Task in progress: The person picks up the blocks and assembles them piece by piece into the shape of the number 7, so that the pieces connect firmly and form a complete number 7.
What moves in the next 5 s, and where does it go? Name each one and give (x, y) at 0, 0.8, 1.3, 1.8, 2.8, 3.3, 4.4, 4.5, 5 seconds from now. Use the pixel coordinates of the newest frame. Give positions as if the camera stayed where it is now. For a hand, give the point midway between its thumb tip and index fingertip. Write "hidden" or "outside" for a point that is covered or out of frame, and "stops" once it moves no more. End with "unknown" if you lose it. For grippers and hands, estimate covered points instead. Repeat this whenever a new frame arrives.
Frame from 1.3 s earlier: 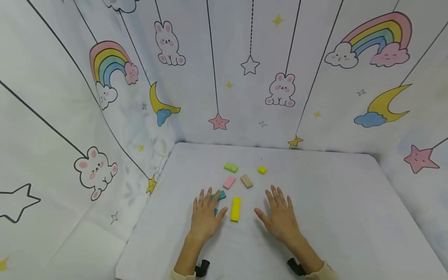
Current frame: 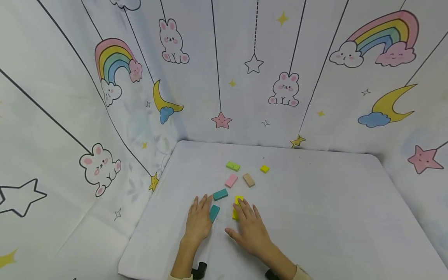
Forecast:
teal rectangular block: (214, 212) (214, 212) (211, 215) (211, 214) (213, 220) (215, 223) (225, 228) (226, 228) (231, 230)
left hand: (211, 205) (205, 211) stops
right hand: (231, 218) (215, 222) (213, 215) (213, 215) (214, 221) (217, 225) (226, 231) (228, 232) (232, 235)

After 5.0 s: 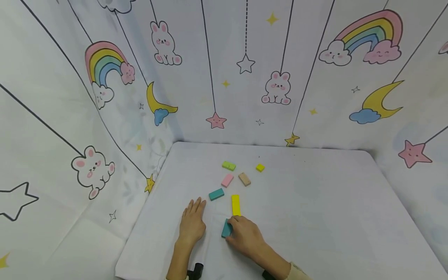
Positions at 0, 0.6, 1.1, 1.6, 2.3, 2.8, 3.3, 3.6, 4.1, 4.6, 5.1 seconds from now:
teal rectangular block: (227, 228) (233, 228) (239, 228) (245, 226) (252, 222) (254, 220) (257, 217) stops
right hand: (228, 233) (235, 233) (241, 233) (248, 230) (254, 226) (256, 224) (259, 220) (260, 218) (260, 218) (259, 220) (259, 222)

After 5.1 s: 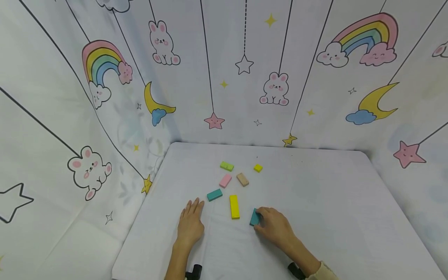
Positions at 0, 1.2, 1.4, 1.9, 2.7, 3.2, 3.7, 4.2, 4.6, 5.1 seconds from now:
tan wooden block: (243, 180) (243, 180) (243, 180) (242, 180) (241, 179) (243, 180) (248, 181) (252, 182) (254, 184) (257, 187)
left hand: (200, 212) (199, 212) (199, 211) (199, 211) (200, 211) (199, 212) (205, 211) (212, 210) (219, 208) (228, 208)
right hand: (258, 222) (250, 188) (248, 184) (244, 181) (241, 181) (243, 181) (248, 182) (251, 184) (252, 185) (256, 187)

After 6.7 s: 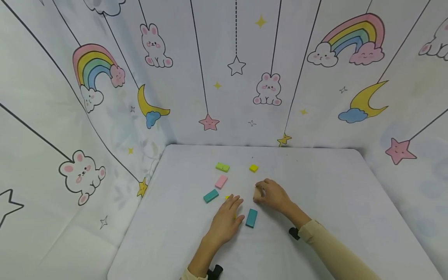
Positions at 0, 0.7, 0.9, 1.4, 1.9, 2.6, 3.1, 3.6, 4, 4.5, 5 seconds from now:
tan wooden block: (257, 193) (256, 197) (256, 198) (256, 201) (256, 201) (256, 202) (256, 202) stops
right hand: (257, 194) (256, 197) (256, 198) (255, 201) (256, 203) (255, 203) (255, 203) (255, 204) stops

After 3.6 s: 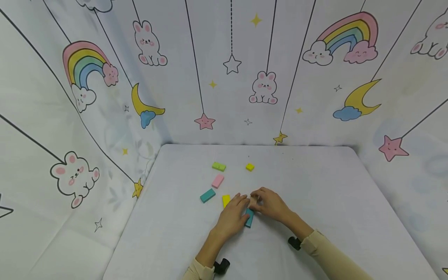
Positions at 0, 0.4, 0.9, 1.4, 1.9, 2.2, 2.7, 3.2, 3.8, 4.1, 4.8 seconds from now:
right hand: (251, 203) (251, 204) (251, 205) (251, 206) (251, 205) (251, 203) (244, 195) (232, 184) (223, 183) (217, 182) (214, 184)

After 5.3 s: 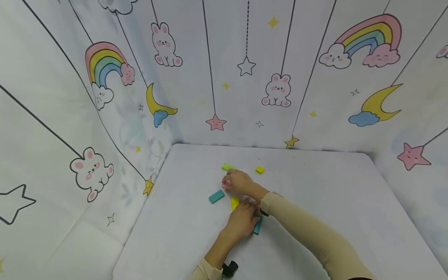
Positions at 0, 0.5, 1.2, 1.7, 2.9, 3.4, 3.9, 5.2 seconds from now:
pink rectangular block: (227, 183) (231, 182) (241, 181) (246, 181) (255, 184) (257, 186) (259, 188) (264, 193)
right hand: (224, 185) (228, 184) (239, 183) (245, 183) (254, 186) (257, 188) (258, 190) (264, 195)

